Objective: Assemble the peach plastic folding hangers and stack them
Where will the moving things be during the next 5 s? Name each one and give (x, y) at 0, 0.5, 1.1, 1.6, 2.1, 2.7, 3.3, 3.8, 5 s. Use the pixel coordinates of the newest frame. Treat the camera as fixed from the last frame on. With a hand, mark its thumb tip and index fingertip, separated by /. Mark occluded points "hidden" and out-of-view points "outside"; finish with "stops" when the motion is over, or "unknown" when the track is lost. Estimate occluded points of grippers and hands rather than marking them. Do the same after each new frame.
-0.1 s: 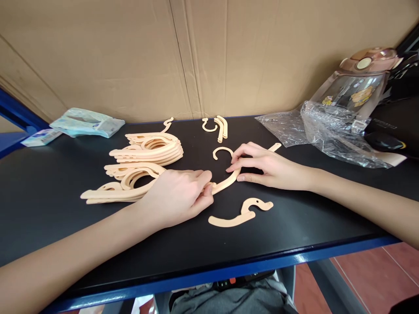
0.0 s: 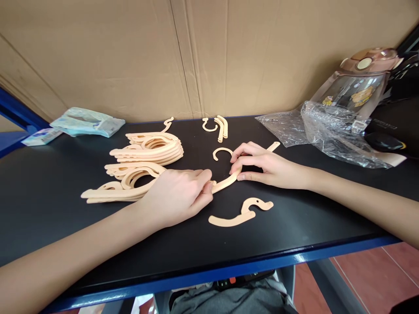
peach folding hanger body with hook: (234, 174) (239, 169) (239, 167) (240, 167) (242, 171) (242, 175) (243, 175) (247, 180) (241, 173)
peach notched hanger end piece: (211, 184) (201, 175) (196, 173) (197, 174) (199, 180) (202, 183) (199, 189) (215, 164) (233, 181)
left hand: (208, 182)/(198, 192) (215, 182)/(191, 186) (211, 175)/(189, 185) (211, 176)/(189, 184) (210, 179)/(190, 189) (215, 184)/(190, 187) (212, 186)/(194, 188) (187, 183)/(216, 185) (216, 203)/(232, 194)
right hand: (238, 180)/(233, 178) (245, 172)/(241, 172) (246, 171)/(242, 170) (245, 171)/(242, 169) (244, 166)/(242, 171) (247, 183)/(244, 178) (246, 182)/(244, 177) (243, 170)/(250, 170) (242, 188)/(227, 163)

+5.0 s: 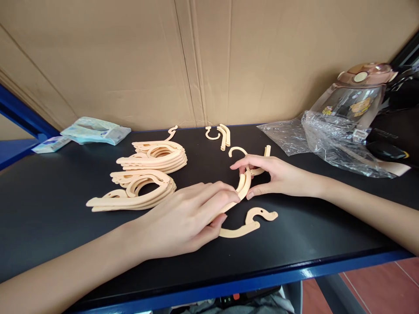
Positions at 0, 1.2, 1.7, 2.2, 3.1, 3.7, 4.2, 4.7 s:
peach folding hanger body with hook: (245, 181) (240, 177) (236, 195) (229, 201) (224, 203) (225, 210) (223, 211) (214, 206)
peach notched hanger end piece: (237, 190) hidden (206, 170) (206, 171) (203, 168) (202, 176) (200, 173) (201, 172)
peach notched hanger end piece: (248, 225) (248, 225) (248, 225) (248, 225) (263, 182) (262, 194) (270, 187) (254, 191)
left hand: (220, 212)/(237, 203) (206, 194)/(215, 199) (218, 196)/(222, 189) (229, 211)/(231, 191) (226, 217)/(224, 209) (230, 216)/(217, 215) (235, 219)/(235, 200) (215, 211)/(207, 216)
right hand: (246, 198)/(231, 171) (245, 181)/(248, 176) (245, 193)/(253, 199) (243, 210)/(246, 208) (265, 161)/(266, 171) (256, 178)/(253, 187) (253, 172)/(263, 174) (258, 194)/(259, 194)

